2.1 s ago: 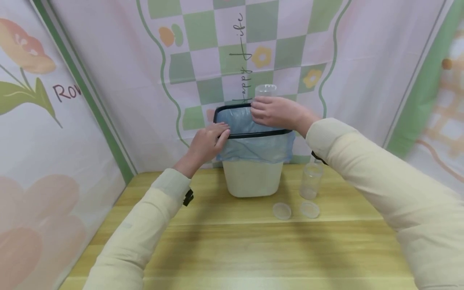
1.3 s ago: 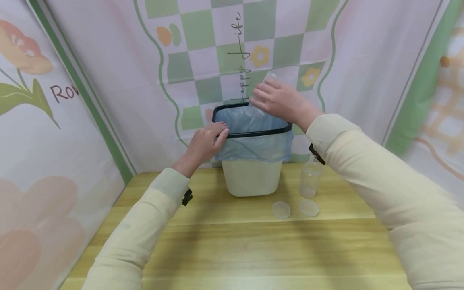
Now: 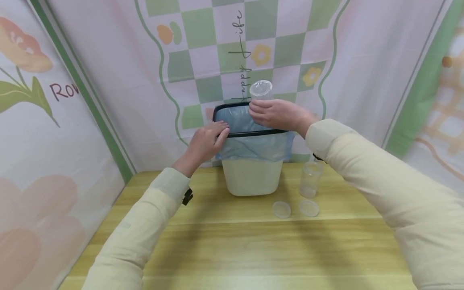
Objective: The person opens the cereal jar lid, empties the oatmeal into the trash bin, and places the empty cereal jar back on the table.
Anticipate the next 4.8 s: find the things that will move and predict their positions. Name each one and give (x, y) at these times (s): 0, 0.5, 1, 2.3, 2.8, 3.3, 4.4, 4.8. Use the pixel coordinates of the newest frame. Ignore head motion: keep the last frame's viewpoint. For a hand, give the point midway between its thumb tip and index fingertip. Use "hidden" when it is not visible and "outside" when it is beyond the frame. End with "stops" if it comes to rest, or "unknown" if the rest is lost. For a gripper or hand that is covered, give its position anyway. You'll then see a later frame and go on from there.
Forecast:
clear plastic jar: (261, 101) (262, 103) (264, 95) (266, 94) (268, 88) (269, 87) (283, 84) (287, 89)
right hand: (267, 110) (269, 111) (269, 106) (270, 103) (271, 98) (271, 97) (289, 84) (298, 91)

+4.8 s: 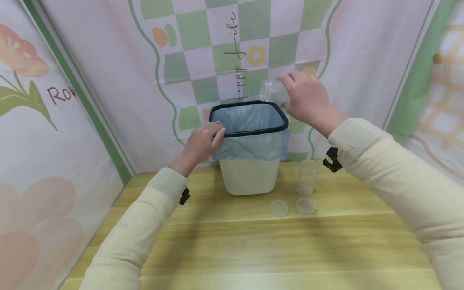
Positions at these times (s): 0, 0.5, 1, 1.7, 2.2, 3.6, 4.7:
clear plastic jar: (281, 89) (288, 95) (299, 100) (314, 124) (315, 149) (273, 199) (257, 211)
right hand: (291, 91) (294, 95) (304, 101) (320, 127) (321, 149) (279, 197) (265, 211)

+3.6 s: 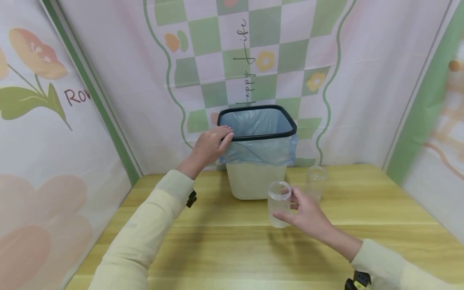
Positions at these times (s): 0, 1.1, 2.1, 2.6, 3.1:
clear plastic jar: (280, 205) (264, 216) (260, 219) stops
right hand: (286, 203) (272, 217) (269, 220) (268, 219) (272, 212)

